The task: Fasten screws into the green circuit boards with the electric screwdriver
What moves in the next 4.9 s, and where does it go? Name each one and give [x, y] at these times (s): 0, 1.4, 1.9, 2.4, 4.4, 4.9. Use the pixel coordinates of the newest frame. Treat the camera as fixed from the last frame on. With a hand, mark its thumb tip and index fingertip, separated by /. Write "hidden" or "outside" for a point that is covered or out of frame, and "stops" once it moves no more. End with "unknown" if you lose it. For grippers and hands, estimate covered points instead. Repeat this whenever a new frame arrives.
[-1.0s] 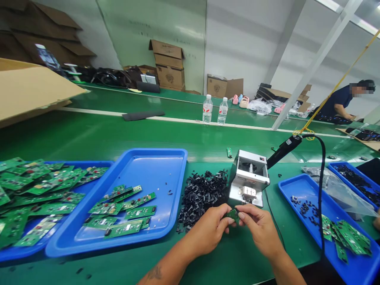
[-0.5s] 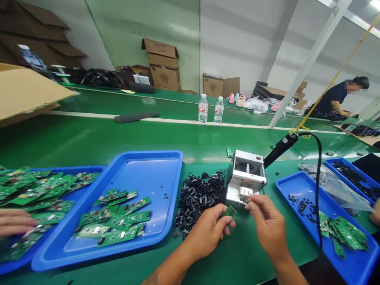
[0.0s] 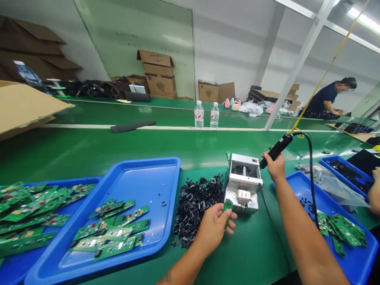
black electric screwdriver: [277, 150] [291, 199] [283, 206] [296, 207] [261, 165] [261, 165]
green circuit board: [227, 207] [226, 209] [226, 208] [227, 209] [226, 213] [215, 177]
left hand: [235, 208]/[232, 214] [238, 207]/[236, 212] [238, 207]/[238, 211] [238, 208]/[237, 212] [235, 213]/[238, 213] [220, 178]/[221, 177]
right hand: [266, 152]/[274, 149] [255, 194]/[280, 176] [242, 200]/[257, 181] [254, 197]/[278, 182] unknown

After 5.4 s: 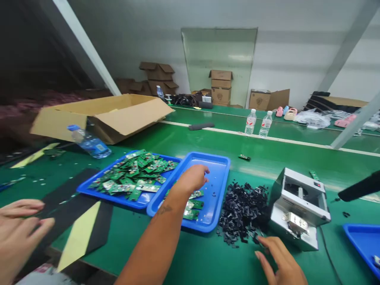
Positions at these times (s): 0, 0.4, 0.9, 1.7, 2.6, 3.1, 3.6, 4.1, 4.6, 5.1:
black electric screwdriver: [361, 188] [361, 188] [361, 188] [361, 188] [361, 188] [361, 188] [361, 188] [358, 184] hidden [325, 216]
green circuit board: [197, 194] [193, 194] [223, 198] [256, 231] [254, 234] [254, 236] [262, 223] [273, 224] stops
small black plastic clip: hidden [254, 234] [257, 230] [266, 223] hidden hidden hidden hidden hidden hidden
left hand: [209, 180]/[211, 174] [198, 197]/[200, 192] [231, 189]/[227, 185] [264, 232]/[267, 223] [259, 239]/[260, 231] [261, 241]/[266, 244] [274, 230]/[270, 230] [284, 224]/[277, 228] [280, 225]/[278, 230] [279, 224]/[278, 231]
right hand: [256, 253]/[255, 238] [255, 242]/[256, 234] [259, 240]/[255, 230] [271, 221]/[270, 216] [267, 228]/[263, 225] [267, 235]/[262, 229] unknown

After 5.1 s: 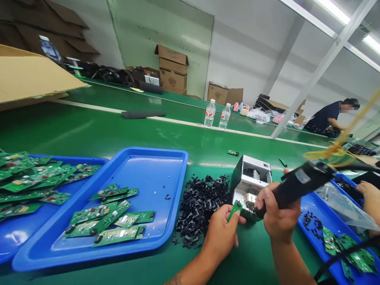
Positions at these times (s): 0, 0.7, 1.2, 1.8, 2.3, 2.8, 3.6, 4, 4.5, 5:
black electric screwdriver: [295, 187] [300, 199] [298, 208] [311, 196] [295, 193] [284, 192] [294, 161] stops
green circuit board: [235, 210] [235, 210] [236, 210] [235, 211] [234, 210] [234, 211] [223, 156] stops
green circuit board: [142, 217] [142, 217] [142, 217] [142, 217] [142, 217] [142, 217] [142, 217] [142, 217] [146, 212] [184, 155]
small black plastic clip: hidden hidden hidden hidden hidden hidden hidden hidden [222, 230] [233, 222]
left hand: [240, 209]/[240, 215] [242, 209]/[241, 215] [241, 209]/[241, 217] [240, 209]/[240, 216] [242, 208]/[241, 217] [241, 209]/[240, 217] [222, 145]/[217, 138] [165, 182]/[162, 174] [161, 220]/[154, 212] [190, 162]/[187, 159]
right hand: [268, 189]/[286, 174] [266, 195]/[293, 181] [259, 198]/[283, 183] [272, 190]/[300, 175] [258, 188]/[285, 172] [244, 192]/[263, 176] [254, 230]/[255, 216] [210, 237]/[206, 235] [225, 237]/[220, 224] [235, 223]/[231, 214]

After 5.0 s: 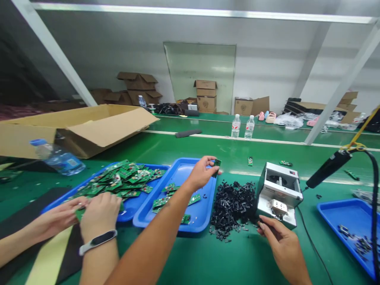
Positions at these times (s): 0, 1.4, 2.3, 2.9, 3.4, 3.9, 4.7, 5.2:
black electric screwdriver: [328, 169] [328, 169] [334, 164] [325, 174] [321, 191] [303, 189] [302, 200] [314, 206]
green circuit board: [215, 162] [263, 220] [260, 211] stops
left hand: [219, 167]/[217, 164] [266, 228]/[272, 230] [266, 212]/[264, 219] stops
right hand: [261, 225]/[258, 217] [274, 223]/[269, 222] [311, 167]/[335, 168] [327, 190]/[316, 171] [289, 193]/[318, 177] [282, 194]/[307, 177] [277, 198]/[304, 186] [282, 199]/[315, 186]

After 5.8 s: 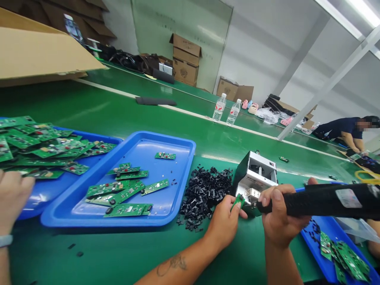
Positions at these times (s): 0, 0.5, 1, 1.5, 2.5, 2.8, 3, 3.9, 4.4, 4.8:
black electric screwdriver: [324, 200] [308, 193] [290, 186] [298, 161] stops
green circuit board: [239, 202] [238, 202] [239, 203] [226, 176] [246, 151] stops
green circuit board: [155, 187] [155, 187] [155, 187] [155, 187] [155, 187] [161, 188] [177, 170] [227, 197] [229, 196] [230, 201]
left hand: [243, 202]/[241, 208] [243, 202]/[241, 208] [242, 203]/[240, 208] [224, 173]/[223, 176] [164, 176]/[164, 169] [160, 197]/[163, 186] [179, 178]/[175, 172] [233, 195]/[233, 191] [239, 204]/[233, 197] [243, 204]/[234, 201]
right hand: [275, 189]/[307, 178] [259, 184]/[293, 171] [250, 184]/[270, 173] [281, 206]/[313, 201] [247, 204]/[247, 202] [270, 179]/[273, 169] [226, 216]/[225, 211] [223, 237]/[218, 232] [227, 242]/[218, 238] [219, 238]/[219, 237]

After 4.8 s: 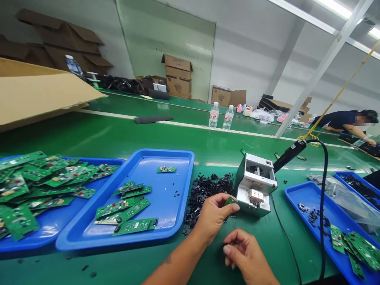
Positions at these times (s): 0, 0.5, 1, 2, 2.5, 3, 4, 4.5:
black electric screwdriver: [289, 155] [289, 155] [289, 155] [289, 155] [289, 155] [288, 159] [283, 171] [312, 181]
green circuit board: [230, 203] [237, 207] [242, 219] [240, 210] [238, 203] stops
left hand: [243, 205]/[235, 203] [242, 205]/[232, 207] [245, 226]/[246, 211] [243, 213]/[243, 214] [244, 204]/[241, 208] [246, 205]/[243, 210] stops
right hand: [224, 242]/[225, 241] [248, 215]/[246, 211] [252, 214]/[250, 210] [256, 248]/[255, 237] unknown

